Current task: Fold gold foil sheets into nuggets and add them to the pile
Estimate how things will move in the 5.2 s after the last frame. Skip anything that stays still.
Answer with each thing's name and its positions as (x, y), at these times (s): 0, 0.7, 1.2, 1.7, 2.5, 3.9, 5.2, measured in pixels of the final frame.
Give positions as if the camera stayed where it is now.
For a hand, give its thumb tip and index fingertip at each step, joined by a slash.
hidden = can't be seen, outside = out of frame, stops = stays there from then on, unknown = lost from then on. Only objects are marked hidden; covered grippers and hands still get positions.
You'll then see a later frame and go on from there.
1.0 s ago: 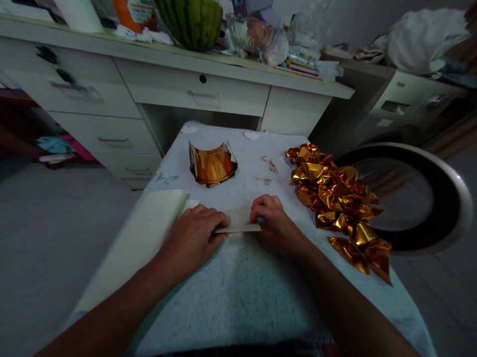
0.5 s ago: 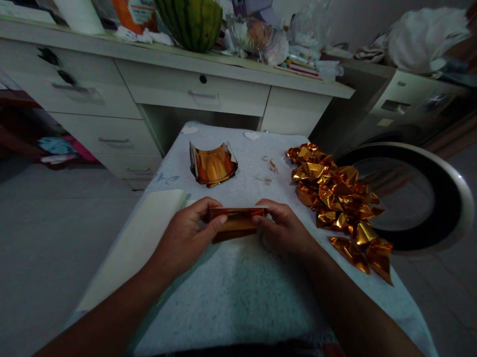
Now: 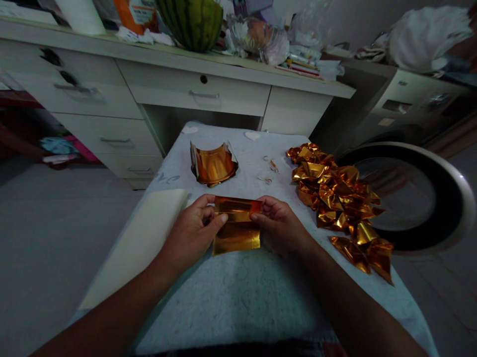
gold foil sheet with white backing: (237, 225) (238, 221) (239, 219) (231, 222) (237, 217) (245, 219) (244, 220)
left hand: (229, 214)/(227, 204) (223, 212)/(222, 197) (227, 217)/(227, 219) (247, 229)/(240, 211) (228, 208)/(226, 203) (235, 237)/(252, 226) (236, 227)/(243, 219)
right hand: (250, 216)/(252, 212) (252, 214)/(256, 213) (253, 213)/(257, 211) (251, 224)/(242, 210) (254, 212)/(257, 210) (270, 234)/(257, 227) (255, 222)/(256, 226)

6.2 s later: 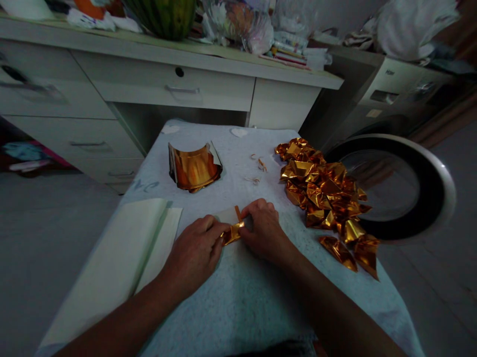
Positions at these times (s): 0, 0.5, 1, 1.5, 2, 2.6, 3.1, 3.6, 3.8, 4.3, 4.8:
gold foil sheet with white backing: (230, 225) (230, 227) (229, 227) (230, 227) (229, 226) (228, 225) (226, 228) (223, 232) (223, 232) (223, 232) (226, 229)
left hand: (222, 237)/(233, 232) (221, 239)/(232, 233) (221, 238)/(231, 235) (220, 238)/(230, 235) (220, 238)/(230, 233) (219, 239)/(223, 245) (217, 237)/(222, 228) (215, 236)/(223, 221) (215, 237)/(222, 224) (215, 237)/(222, 222) (215, 237)/(223, 214)
right hand: (241, 228)/(241, 220) (244, 228)/(240, 222) (238, 228)/(240, 232) (238, 226)/(240, 230) (236, 227)/(239, 229) (236, 227)/(239, 231) (235, 229)/(237, 231) (231, 232)/(233, 235) (232, 233)/(233, 235) (232, 231)/(235, 233) (234, 228)/(239, 230)

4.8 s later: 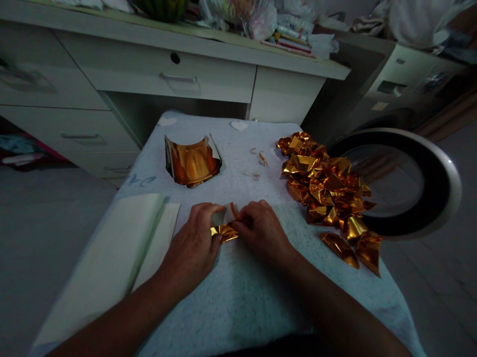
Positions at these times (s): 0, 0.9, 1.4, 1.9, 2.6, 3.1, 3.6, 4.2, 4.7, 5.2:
gold foil sheet with white backing: (226, 225) (228, 223) (224, 225) (217, 225) (215, 226) (221, 223) (223, 224) (223, 225) (224, 214) (225, 235)
left hand: (214, 233)/(222, 210) (216, 233)/(223, 232) (210, 232)/(214, 230) (205, 252)/(214, 246) (211, 269)/(213, 245) (210, 270)/(211, 248) (210, 269)/(214, 247) (210, 255)/(219, 239) (213, 227)/(193, 209) (212, 218)/(211, 218)
right hand: (234, 224)/(239, 227) (237, 221)/(243, 223) (238, 221)/(231, 224) (229, 229)/(229, 225) (214, 235)/(229, 223) (239, 227)/(246, 213) (254, 223)/(252, 212) (243, 218)/(237, 206) (244, 213)/(250, 195) (252, 224)/(256, 200)

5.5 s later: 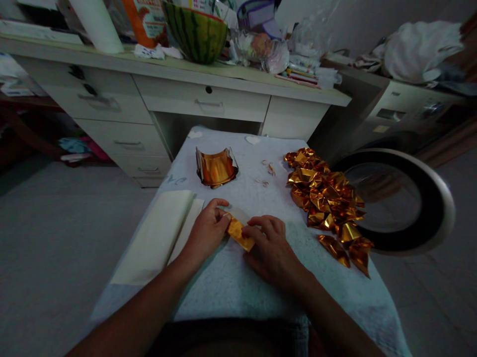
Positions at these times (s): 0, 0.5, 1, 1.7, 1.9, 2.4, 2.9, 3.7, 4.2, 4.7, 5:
left hand: (233, 215)/(231, 207) (227, 229)/(235, 228) (235, 251)/(237, 251) (237, 245)/(237, 249) (236, 244)/(236, 249) (236, 244)/(236, 248) (235, 243)/(237, 245) (234, 244)/(240, 243) stops
right hand: (250, 253)/(241, 232) (241, 254)/(233, 251) (247, 250)/(243, 250) (246, 244)/(247, 246) (247, 243)/(248, 247) (246, 244)/(249, 246) (247, 243)/(249, 245) (247, 243)/(249, 245) (248, 243)/(249, 245) (246, 243)/(250, 246) (245, 243)/(250, 233)

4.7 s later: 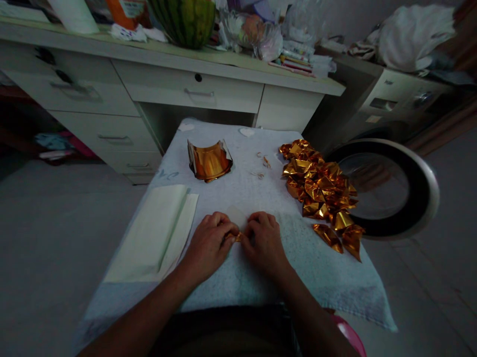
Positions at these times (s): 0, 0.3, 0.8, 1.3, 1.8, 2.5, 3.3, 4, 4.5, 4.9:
gold foil sheet with white backing: (236, 225) (236, 225) (238, 226) (239, 227) (237, 228) (236, 224) (235, 215) (234, 221) (237, 221) (242, 217)
left hand: (232, 236)/(239, 236) (230, 237)/(239, 236) (228, 237)/(238, 236) (228, 237)/(238, 237) (227, 239)/(236, 236) (226, 224)/(226, 205) (228, 221)/(224, 204) (224, 229)/(225, 211) (228, 239)/(242, 227) (236, 240)/(248, 227)
right hand: (242, 235)/(246, 238) (241, 235)/(246, 226) (246, 235)/(247, 215) (252, 235)/(247, 213) (246, 236)/(251, 215) (244, 236)/(249, 216) (257, 221)/(256, 211) (250, 221)/(245, 217) (250, 221)/(244, 217) (253, 218)/(248, 213)

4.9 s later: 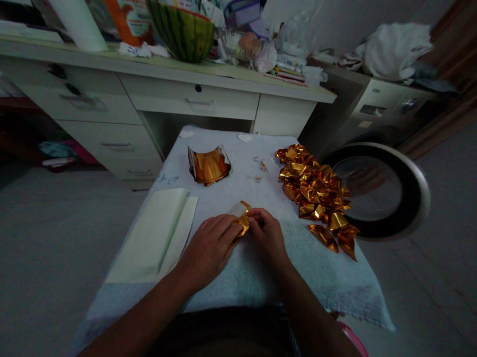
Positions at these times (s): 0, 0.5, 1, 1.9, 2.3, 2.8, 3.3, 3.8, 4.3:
left hand: (234, 241)/(246, 228) (234, 246)/(240, 243) (233, 247)/(242, 239) (226, 242)/(229, 243) (226, 238)/(226, 241) (224, 238)/(225, 242) (223, 239)/(225, 242) (223, 239)/(225, 242) (221, 238)/(235, 234)
right hand: (250, 219)/(246, 215) (248, 223)/(241, 223) (244, 229)/(236, 232) (238, 240)/(237, 240) (238, 236)/(239, 237) (239, 235)/(239, 237) (239, 236)/(240, 237) (239, 235)/(240, 237) (240, 234)/(239, 229)

